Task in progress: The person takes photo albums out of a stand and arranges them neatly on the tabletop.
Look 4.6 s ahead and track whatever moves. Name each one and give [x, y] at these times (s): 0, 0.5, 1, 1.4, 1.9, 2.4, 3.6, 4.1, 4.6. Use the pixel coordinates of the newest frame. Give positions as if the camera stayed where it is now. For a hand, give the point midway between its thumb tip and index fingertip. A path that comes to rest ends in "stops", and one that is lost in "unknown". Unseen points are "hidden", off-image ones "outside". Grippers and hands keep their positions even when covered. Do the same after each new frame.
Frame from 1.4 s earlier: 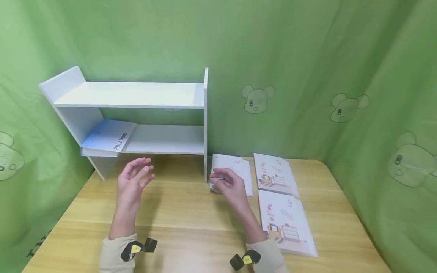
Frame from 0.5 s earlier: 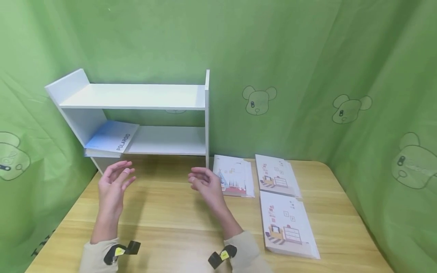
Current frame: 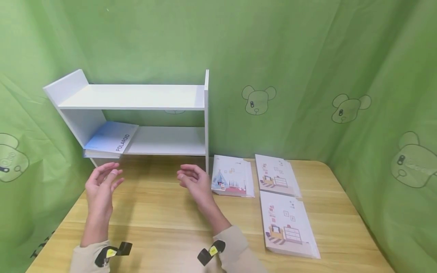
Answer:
left hand: [128, 166] [117, 165] [110, 165] [106, 163] [98, 158] [90, 155] [92, 152] [96, 153] unknown
right hand: [192, 171] [182, 170] [172, 168] [166, 166] [159, 165] [151, 162] [142, 152] [139, 152] [136, 151]

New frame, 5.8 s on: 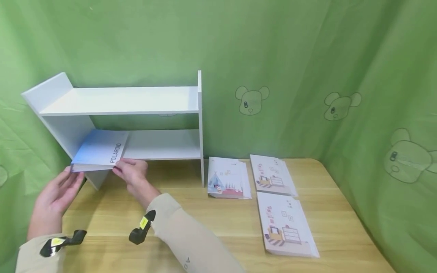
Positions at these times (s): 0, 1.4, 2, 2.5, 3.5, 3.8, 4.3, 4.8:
blue Polaroid photo album: [100, 149] [102, 162] [109, 164] [114, 166] [126, 176] [129, 179] [135, 182] [140, 186]
left hand: [84, 169] [90, 176] [97, 179] [102, 181] [113, 190] [116, 193] [122, 195] [128, 199]
right hand: [130, 161] [139, 172] [145, 176] [150, 178] [161, 189] [164, 192] [170, 196] [174, 199]

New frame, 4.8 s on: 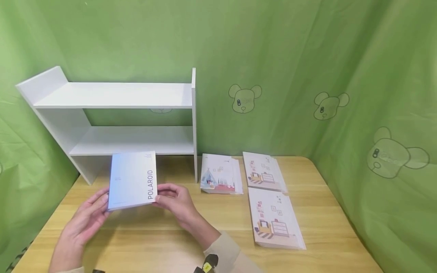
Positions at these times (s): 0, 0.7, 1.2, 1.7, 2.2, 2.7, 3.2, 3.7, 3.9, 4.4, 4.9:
blue Polaroid photo album: [133, 180] [144, 184] [150, 185] [157, 185] [162, 188] [169, 189] [178, 192] [184, 195] [187, 197] [194, 202] [198, 208]
left hand: [121, 193] [132, 196] [139, 196] [145, 196] [151, 198] [159, 199] [166, 201] [173, 203] [176, 205] [184, 210] [188, 216]
right hand: [167, 193] [178, 197] [184, 198] [189, 199] [194, 203] [201, 206] [209, 207] [215, 210] [218, 212] [225, 218] [229, 224]

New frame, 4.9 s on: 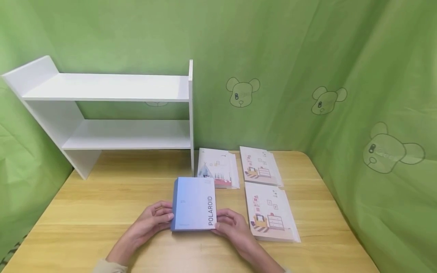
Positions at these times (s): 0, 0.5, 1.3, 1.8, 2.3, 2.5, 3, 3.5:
blue Polaroid photo album: [195, 203] [200, 207] [206, 208] [211, 208] stops
left hand: [185, 210] [191, 214] [196, 216] [200, 215] stops
right hand: [226, 219] [232, 223] [237, 225] [242, 224] stops

